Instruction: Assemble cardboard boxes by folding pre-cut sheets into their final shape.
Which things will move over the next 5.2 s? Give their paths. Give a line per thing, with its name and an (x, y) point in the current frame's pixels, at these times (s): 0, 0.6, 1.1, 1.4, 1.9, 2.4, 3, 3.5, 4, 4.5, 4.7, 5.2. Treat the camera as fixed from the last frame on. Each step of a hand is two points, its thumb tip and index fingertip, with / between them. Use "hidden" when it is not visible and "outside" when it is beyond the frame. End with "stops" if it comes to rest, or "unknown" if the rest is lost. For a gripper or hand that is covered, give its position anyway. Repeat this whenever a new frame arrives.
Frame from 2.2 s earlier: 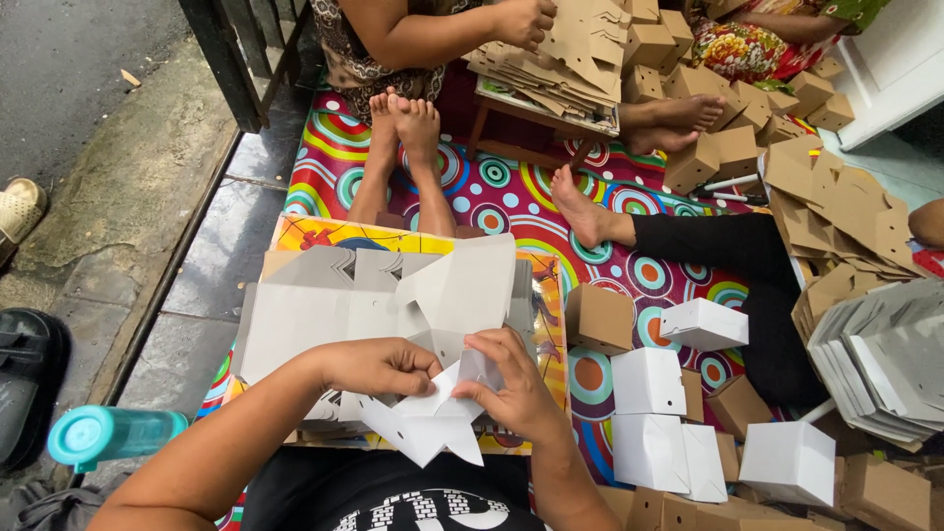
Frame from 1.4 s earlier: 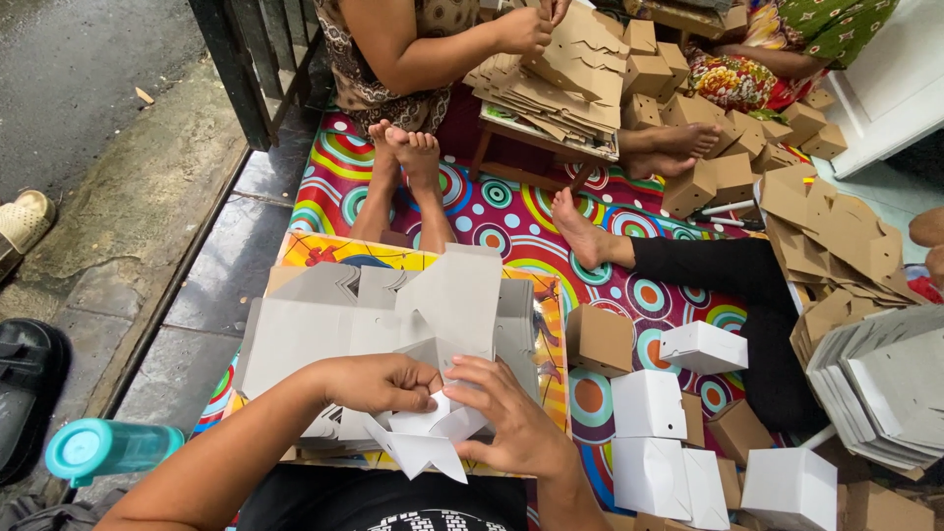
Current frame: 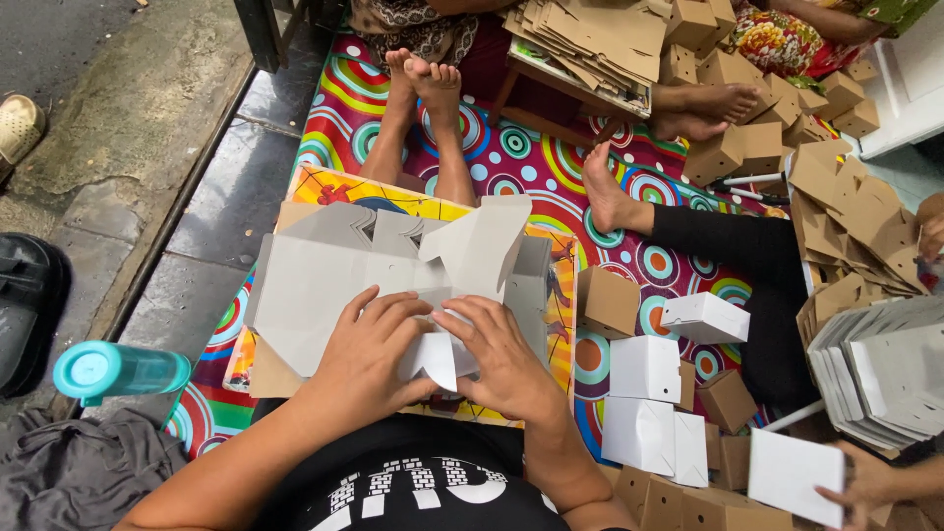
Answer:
white cardboard box: (457, 295) (458, 295) (461, 299) (454, 305) (435, 314) (438, 313) (474, 289) (456, 275) (478, 261) (465, 259) (437, 275) (385, 293)
left hand: (438, 380)/(431, 330) (416, 365)/(424, 329) (412, 370)/(404, 342) (425, 364)/(402, 347) (414, 353)/(399, 332) (430, 378)/(440, 322) (379, 312)/(428, 293) (381, 280)/(467, 270) (384, 263)/(461, 265) (406, 276)/(467, 280) (401, 288)/(460, 286) (335, 305)/(407, 291)
right hand: (446, 377)/(431, 313) (461, 352)/(447, 306) (453, 343)/(433, 331) (448, 352)/(429, 336) (431, 401)/(420, 328) (427, 401)/(424, 336) (457, 357)/(507, 299) (476, 362)/(527, 322) (578, 300)/(627, 252) (484, 325)/(521, 295) (466, 350)/(495, 320) (451, 339)/(443, 308)

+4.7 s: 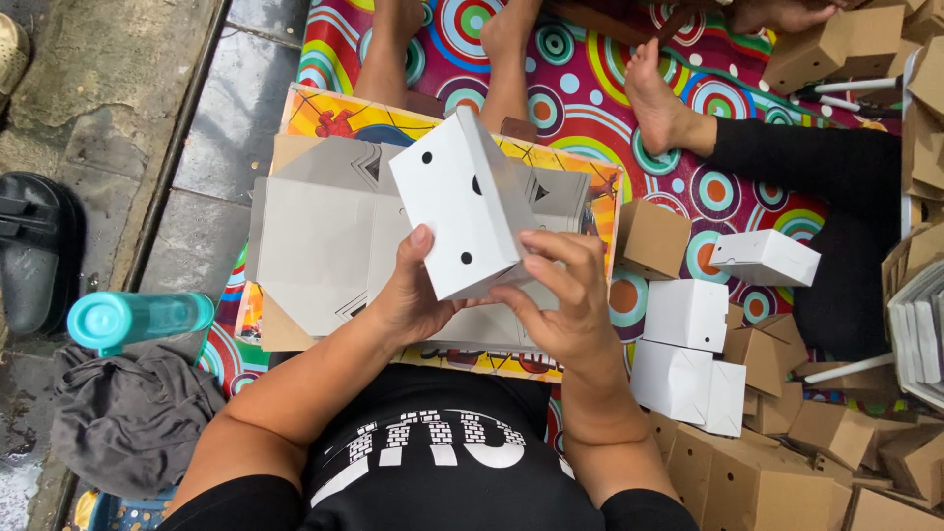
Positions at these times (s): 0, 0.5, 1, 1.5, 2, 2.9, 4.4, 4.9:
white cardboard box: (460, 204) (400, 226) (350, 194) (383, 197) (508, 226) (498, 248) (516, 248) (512, 274)
left hand: (418, 220)/(487, 214) (348, 238)/(429, 219) (310, 214)/(377, 184) (321, 217)/(404, 194) (511, 327)/(407, 182) (512, 323)/(493, 239) (504, 321)/(485, 204) (484, 313)/(461, 182)
right hand: (492, 288)/(524, 258) (476, 276)/(466, 243) outside/(438, 11) (641, 200)/(649, 232) (560, 363)/(623, 238) (551, 259)/(538, 243) (538, 274)/(549, 208) (524, 338)/(543, 211)

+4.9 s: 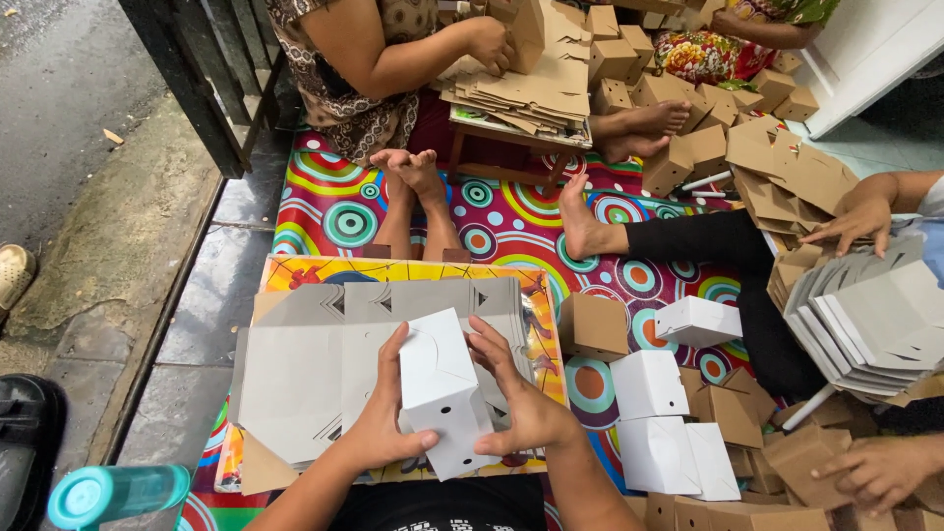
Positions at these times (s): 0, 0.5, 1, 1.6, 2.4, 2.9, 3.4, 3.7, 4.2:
white cardboard box: (444, 391) (419, 363) (446, 388) (478, 394) hidden hidden (755, 429) stops
white cardboard box sheet: (369, 369) (369, 369) (369, 369) (369, 369) (369, 369) (404, 365) (412, 336) (419, 332) (412, 337)
left hand: (438, 433)/(404, 326) (422, 406)/(363, 332) (445, 484)/(395, 386) (423, 449)/(385, 365) (458, 487)/(456, 444) (404, 430)/(387, 443) (431, 370)/(430, 378) (441, 364)/(440, 372) (438, 371)/(437, 382)
right hand: (474, 448)/(470, 336) (420, 423)/(460, 337) (430, 464)/(485, 367) (520, 416)/(541, 344) unknown

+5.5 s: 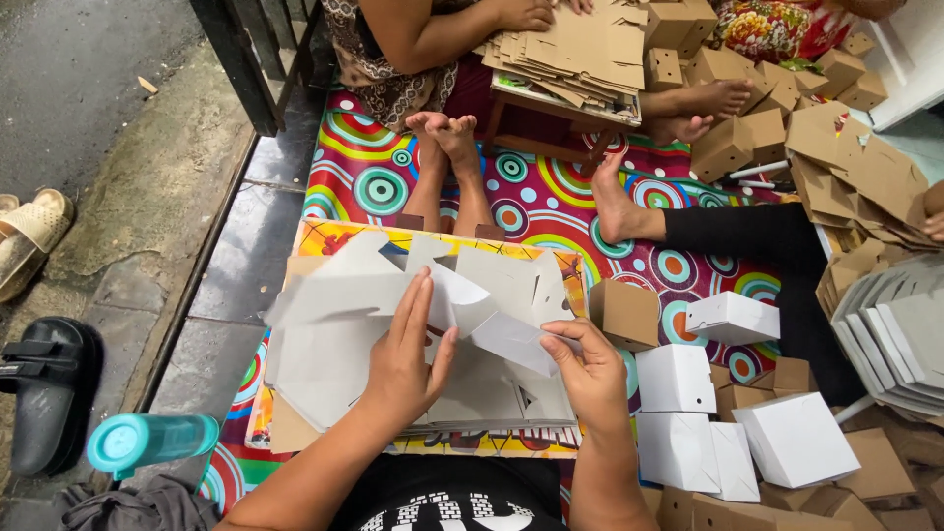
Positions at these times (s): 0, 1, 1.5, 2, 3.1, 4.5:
white cardboard box sheet: (435, 302) (434, 307) (447, 310) (447, 295) (468, 317) (489, 364)
left hand: (450, 331)/(429, 282) (442, 334)/(433, 307) (461, 353)/(452, 318) (453, 340)/(434, 310) (490, 368)/(503, 341) (468, 374)/(457, 389)
right hand: (542, 338)/(542, 328) (526, 349)/(525, 338) (518, 347)/(515, 340) (523, 334)/(524, 325) (502, 359)/(513, 335) (534, 406)/(562, 326)

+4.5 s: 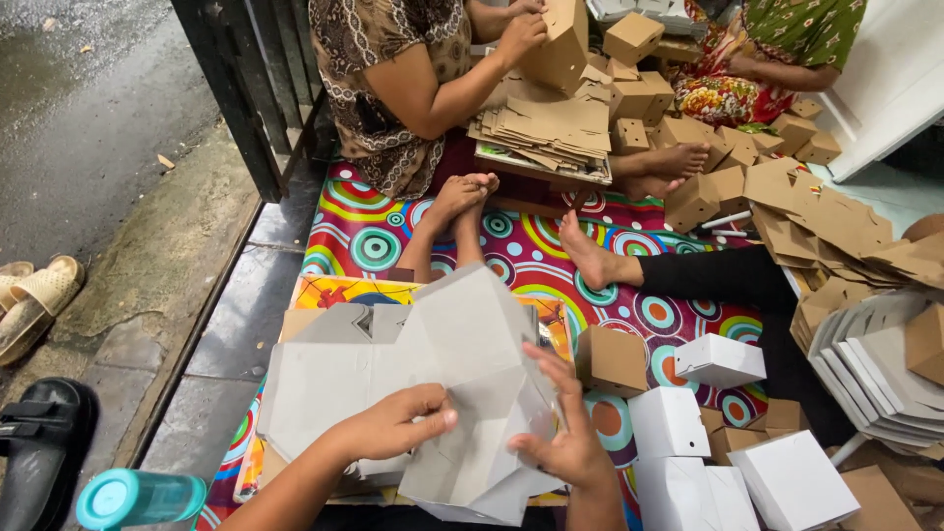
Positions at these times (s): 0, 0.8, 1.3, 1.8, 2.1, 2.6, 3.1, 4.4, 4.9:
white cardboard box sheet: (469, 398) (477, 429) (459, 433) (308, 452) (431, 438) (451, 437) (440, 417) (465, 439) (473, 441)
left hand: (452, 413)/(443, 431) (467, 447)/(454, 472) (433, 458)/(416, 481) (290, 477)/(279, 512) (413, 476)/(377, 485) (432, 476)/(424, 494) (432, 440)/(412, 450) (448, 484)/(436, 503) (462, 452)/(466, 494)
right hand: (514, 441)/(537, 363) (521, 431)/(496, 395) (561, 395)/(545, 388) (924, 385)/(900, 407) (526, 443)/(507, 388) (488, 474)/(467, 410) (447, 450)/(444, 406) (484, 500)/(500, 444) (507, 475)/(512, 455)

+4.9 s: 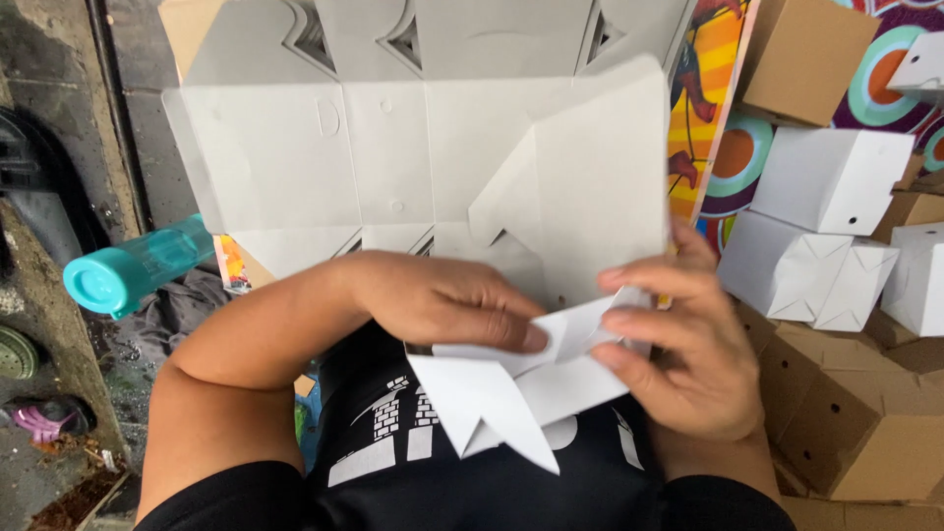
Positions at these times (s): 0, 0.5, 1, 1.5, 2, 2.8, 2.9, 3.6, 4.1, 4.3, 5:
white cardboard box sheet: (553, 295) (574, 247) (564, 174) (574, 150) (596, 151) (534, 122) (526, 128) (537, 114) (540, 163) (540, 157) (598, 100)
left hand: (534, 346)/(534, 379) (563, 272)/(520, 301) (554, 196)/(521, 226) (542, 183)/(530, 205) (493, 146)/(545, 132) (509, 218)/(472, 153) (490, 193)/(435, 136) (516, 234)/(495, 155) (490, 208)/(476, 137) (495, 216)/(496, 157) (411, 156)/(558, 130)
right hand: (601, 345)/(617, 328) (613, 268)/(647, 239) (594, 215)/(581, 174) (602, 196)/(587, 156) (568, 252)/(593, 162) (507, 238)/(512, 156) (505, 232)/(513, 149) (509, 235)/(513, 158) (509, 254)/(518, 186) (509, 255)/(515, 189) (531, 221)/(643, 203)

